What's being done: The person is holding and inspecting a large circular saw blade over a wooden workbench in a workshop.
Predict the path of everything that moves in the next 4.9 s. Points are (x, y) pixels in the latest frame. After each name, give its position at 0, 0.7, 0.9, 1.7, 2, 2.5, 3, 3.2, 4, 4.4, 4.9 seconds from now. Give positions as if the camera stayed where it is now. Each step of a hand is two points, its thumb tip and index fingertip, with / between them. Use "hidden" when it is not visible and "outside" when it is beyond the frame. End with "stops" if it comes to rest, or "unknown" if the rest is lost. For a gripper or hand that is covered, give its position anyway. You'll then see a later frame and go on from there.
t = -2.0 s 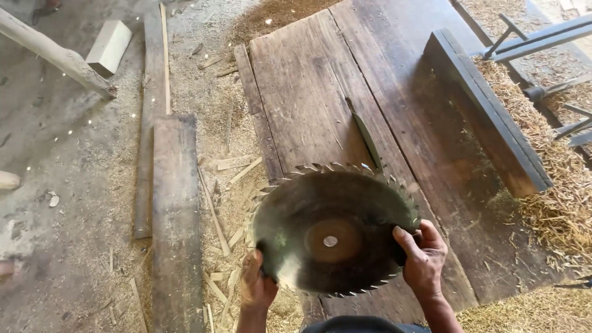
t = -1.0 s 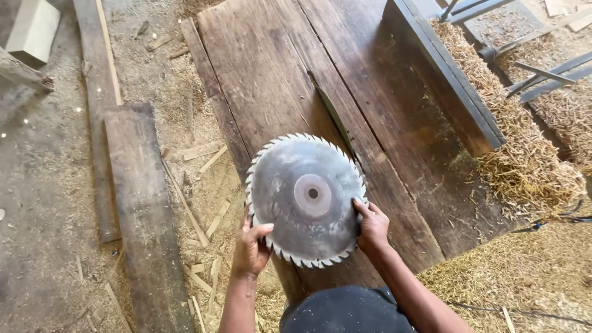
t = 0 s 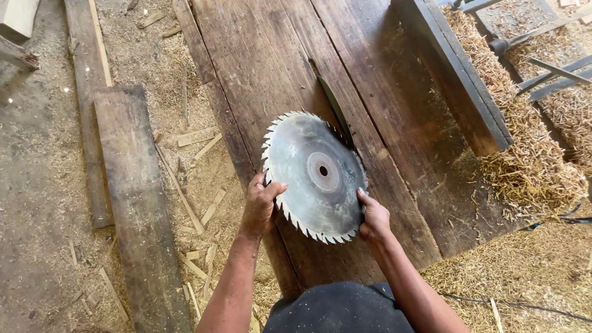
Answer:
large circular saw blade: (320, 173) (323, 176) (322, 173) (323, 170) (324, 171) (322, 186) (292, 203) (290, 204) (306, 185) (314, 182) (318, 176)
left hand: (282, 184)/(285, 163) (288, 198)/(288, 180) (287, 192)/(286, 174) (287, 182)/(286, 170) (290, 187)/(292, 169) (283, 228)/(274, 188) (222, 231)/(226, 230) (219, 232)/(224, 224) (258, 220)/(262, 205) (281, 212)/(279, 184) (284, 200)/(282, 171)
right hand: (359, 189)/(354, 192) (362, 189)/(356, 191) (361, 188)/(355, 191) (361, 186)/(355, 189) (362, 186)/(354, 188) (370, 188)/(365, 185) (366, 185)/(373, 173) (368, 184)/(376, 170) (355, 184)/(360, 175) (356, 190)/(367, 179) (358, 186)/(366, 178)

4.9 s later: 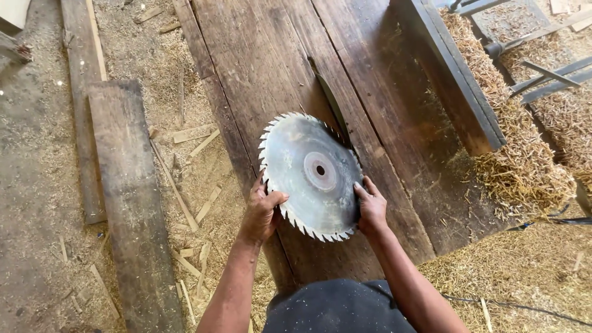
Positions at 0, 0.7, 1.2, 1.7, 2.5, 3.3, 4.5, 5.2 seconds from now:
large circular saw blade: (317, 172) (318, 169) (318, 170) (318, 174) (319, 168) (321, 170) (286, 195) (310, 175)
left hand: (284, 195)/(282, 166) (286, 193)/(282, 165) (283, 194)/(281, 166) (285, 206)/(282, 175) (285, 190)/(282, 163) (288, 200)/(292, 179) (231, 231)/(243, 212) (279, 215)/(279, 192)

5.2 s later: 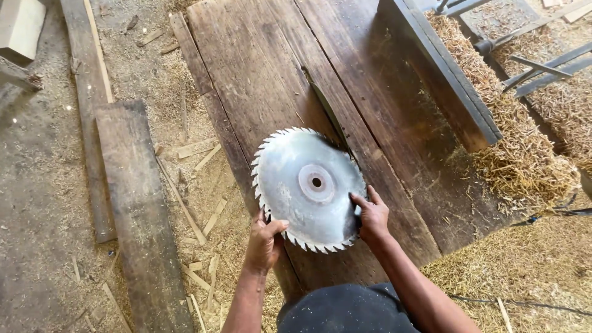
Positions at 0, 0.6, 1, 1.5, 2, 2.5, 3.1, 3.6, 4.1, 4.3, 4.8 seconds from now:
large circular saw blade: (314, 184) (318, 179) (320, 181) (322, 178) (322, 175) (325, 178) (320, 194) (295, 217) (306, 200) (311, 193) (318, 182)
left hand: (285, 224)/(285, 201) (287, 210)/(288, 188) (292, 217)/(293, 198) (295, 213)/(296, 197) (294, 204)/(294, 185) (297, 215)/(296, 197) (278, 238)/(278, 216) (238, 249)/(244, 235) (256, 221)/(262, 213) (269, 210)/(271, 201) (282, 199)/(285, 182)
right hand: (353, 195)/(368, 185) (354, 194)/(368, 188) (357, 194)/(369, 187) (357, 193)/(368, 185) (358, 191)/(368, 185) (359, 191)/(369, 184) (364, 197)/(377, 183) (369, 199)/(367, 187) (358, 198)/(359, 194) (355, 198)/(369, 188) (357, 195)/(368, 189)

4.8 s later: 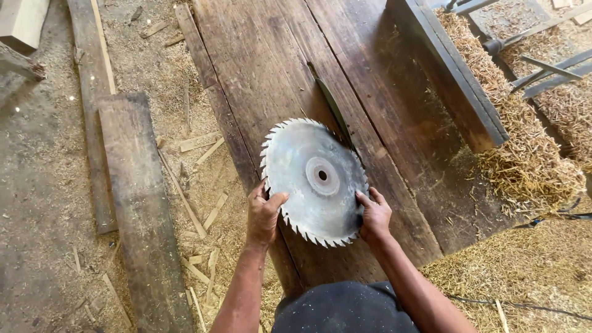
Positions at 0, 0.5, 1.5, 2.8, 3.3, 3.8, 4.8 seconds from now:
large circular saw blade: (319, 178) (319, 174) (309, 188) (323, 176) (322, 175) (322, 172) (322, 177)
left hand: (284, 194)/(287, 177) (280, 198)/(281, 184) (275, 230)/(267, 198) (288, 209)/(280, 180) (286, 205)/(284, 176) (287, 197)/(280, 165) (286, 209)/(280, 177)

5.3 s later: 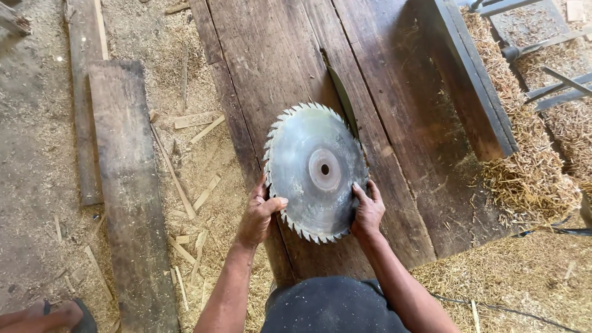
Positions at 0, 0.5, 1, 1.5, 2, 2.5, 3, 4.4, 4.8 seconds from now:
large circular saw blade: (322, 170) (322, 166) (306, 181) (283, 199) (289, 202) (298, 186) (310, 170) (307, 185) (289, 202)
left hand: (283, 199)/(278, 165) (283, 187)/(274, 157) (247, 212)/(250, 181) (228, 223)/(243, 208) (226, 232)/(237, 211) (245, 198)/(239, 181) (263, 171)/(262, 153) (249, 205)/(250, 176) (217, 228)/(232, 205)
right hand: (356, 185)/(368, 178) (357, 182)/(368, 177) (359, 185)/(380, 169) (357, 185)/(378, 163) (363, 186)/(373, 169) (347, 188)/(361, 179) (346, 186)/(362, 178) (358, 189)/(375, 175) (368, 179)/(369, 170)

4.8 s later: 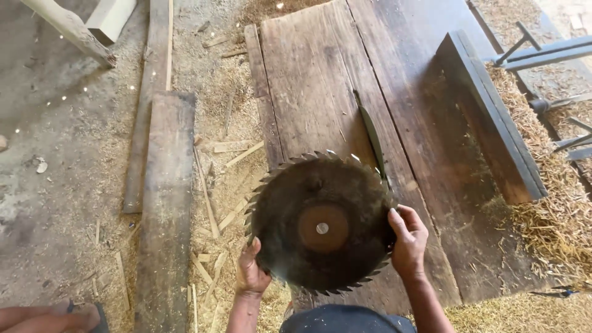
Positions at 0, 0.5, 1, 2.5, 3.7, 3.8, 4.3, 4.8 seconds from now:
large circular saw blade: (322, 227) (326, 218) (341, 205) (347, 197) (350, 197) stops
left hand: (257, 241)/(270, 224) (270, 232)/(282, 226) (305, 221)/(301, 200) (310, 205)/(315, 185) (313, 207)/(317, 185) (315, 205)/(319, 184) (317, 200)/(322, 181) (320, 202)/(324, 183)
right hand: (398, 213)/(398, 205) (382, 222)/(392, 211) (377, 223)/(392, 218) (380, 224)/(392, 222) stops

